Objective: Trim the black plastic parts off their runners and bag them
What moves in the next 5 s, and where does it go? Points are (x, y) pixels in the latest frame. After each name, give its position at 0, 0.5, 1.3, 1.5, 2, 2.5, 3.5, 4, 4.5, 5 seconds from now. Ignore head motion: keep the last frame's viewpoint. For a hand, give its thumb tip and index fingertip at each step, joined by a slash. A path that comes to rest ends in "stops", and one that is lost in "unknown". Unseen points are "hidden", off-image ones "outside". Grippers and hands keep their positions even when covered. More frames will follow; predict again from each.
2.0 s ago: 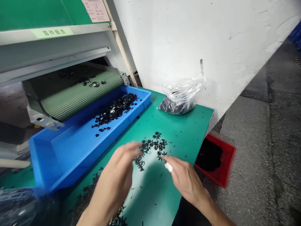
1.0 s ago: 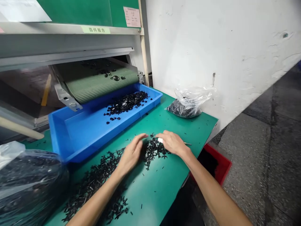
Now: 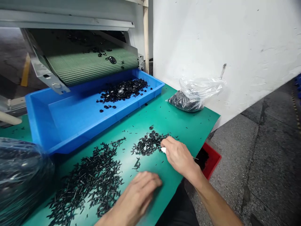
slim trimming knife: (166, 149) (156, 159) (166, 176) (169, 176) (168, 179) hidden hidden hidden (169, 173) (175, 161)
small black plastic part: hidden hidden hidden hidden hidden hidden (159, 154) (146, 161) (146, 161) (146, 164)
left hand: (151, 189)/(165, 187) (141, 160)/(143, 157) (144, 161)/(145, 161) (144, 161)/(145, 160) (146, 164)/(144, 164) (146, 160)/(148, 160) (146, 157)/(151, 157) (145, 160)/(146, 158) (145, 160)/(146, 157) (147, 164)/(147, 162)
right hand: (169, 146)/(163, 150) (159, 164)/(147, 162) (156, 169)/(149, 165) (155, 170)/(148, 163) (156, 170)/(149, 166) (173, 145)/(167, 140) (164, 155)/(155, 153) (164, 166)/(155, 163) (158, 168)/(150, 163) (156, 170)/(151, 177)

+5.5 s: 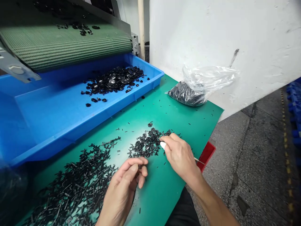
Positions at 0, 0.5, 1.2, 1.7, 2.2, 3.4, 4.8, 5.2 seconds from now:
slim trimming knife: (185, 153) (180, 163) (170, 182) (169, 178) hidden (157, 163) hidden hidden
left hand: (139, 162)/(146, 163) (147, 166)/(150, 164) (144, 166)/(142, 162) (145, 166)/(144, 162) (144, 163)/(145, 158) (145, 164)/(149, 159) (141, 163)/(142, 164) (136, 159)/(143, 164)
right hand: (167, 144)/(159, 140) (159, 172)/(147, 175) (156, 175)/(147, 168) (154, 172)/(147, 169) (177, 143)/(168, 138) (162, 164)/(148, 162) (171, 146)/(164, 148) (164, 143)/(156, 144)

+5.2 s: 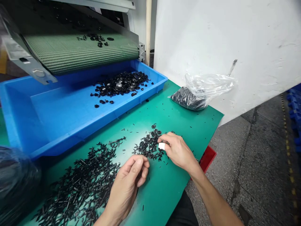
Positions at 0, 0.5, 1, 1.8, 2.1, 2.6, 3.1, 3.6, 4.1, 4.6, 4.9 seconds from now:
slim trimming knife: hidden hidden hidden (173, 173) (172, 177) (185, 163) (160, 163) (174, 178) (172, 178) (170, 174) (169, 173)
small black plastic part: hidden hidden hidden hidden hidden (162, 152) (152, 163) (146, 160) (146, 160) (146, 161) (145, 159)
left hand: (142, 157)/(148, 162) (141, 154)/(146, 160) (146, 157)/(149, 159) (147, 161)/(149, 157) (151, 166)/(149, 159) (142, 162)/(145, 161) (150, 164)/(152, 161) (148, 162)/(147, 158) stops
right hand: (167, 144)/(159, 145) (169, 145)/(159, 141) (164, 151)/(157, 153) (162, 169)/(153, 171) (160, 168)/(152, 174) (168, 153)/(160, 150) (162, 166)/(150, 168) (163, 170)/(155, 174) (157, 170)/(148, 164) (155, 165)/(150, 165) (154, 164)/(149, 163)

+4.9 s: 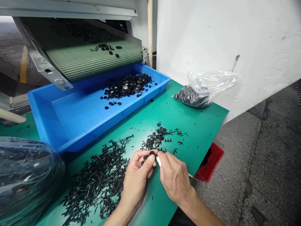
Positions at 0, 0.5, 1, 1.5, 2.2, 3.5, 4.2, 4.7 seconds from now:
slim trimming knife: (175, 166) (176, 168) hidden hidden (177, 145) (169, 157) (166, 157) (172, 162)
left hand: (154, 155)/(152, 154) (155, 157)/(151, 158) (150, 151)/(150, 147) (147, 154)/(149, 153) (145, 153)/(147, 148) (153, 160)/(158, 155) (154, 155)/(157, 158) (151, 156)/(154, 155)
right hand: (161, 157)/(156, 157) (162, 159)/(157, 163) (178, 162)/(174, 164) (189, 158)/(180, 155) (163, 143)/(158, 146) (166, 161)/(160, 164) (168, 160)/(158, 161) (170, 167)/(156, 159)

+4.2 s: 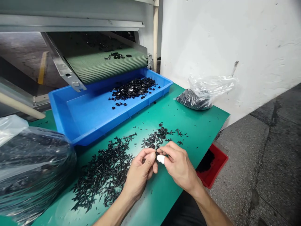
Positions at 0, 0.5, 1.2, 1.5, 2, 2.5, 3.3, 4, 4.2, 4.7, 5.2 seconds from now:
slim trimming knife: (166, 154) (171, 159) (179, 166) (181, 157) (183, 146) (161, 151) (175, 164) (179, 162) (180, 161) (165, 152) (183, 164)
small black plastic part: hidden hidden hidden hidden hidden (156, 151) (155, 152) (145, 146) hidden hidden hidden
left hand: (154, 151)/(157, 154) (152, 151)/(155, 151) (157, 156)/(157, 153) (156, 154)/(157, 154) (149, 148)/(152, 147) (156, 151)/(157, 149) (154, 153)/(154, 150) (146, 147)/(147, 146) (140, 143)/(142, 143) (154, 150)/(156, 153) (154, 150)/(157, 150)
right hand: (167, 156)/(158, 157) (168, 163)/(156, 155) (165, 161)/(158, 163) (166, 160)/(163, 169) (167, 138)/(163, 138) (164, 155)/(153, 152) (163, 158)/(158, 151) (171, 151)/(164, 156) (169, 154)/(159, 152) (166, 153)/(158, 151) (171, 158)/(162, 156)

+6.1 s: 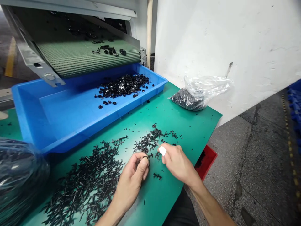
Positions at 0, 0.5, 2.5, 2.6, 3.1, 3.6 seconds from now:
slim trimming knife: (178, 154) (177, 147) (180, 169) (178, 169) (161, 172) (170, 178)
small black plastic part: hidden hidden (163, 172) (161, 172) (153, 171) (146, 170)
left hand: (147, 156)/(149, 161) (138, 150)/(144, 156) (99, 183)/(103, 179) (140, 174)/(141, 181) (152, 174)/(150, 166) (148, 173)/(146, 165)
right hand: (167, 154)/(161, 160) (164, 141)/(155, 141) (168, 177)/(159, 169) (169, 176)/(157, 170) (165, 173)/(148, 173) (161, 178)/(151, 179)

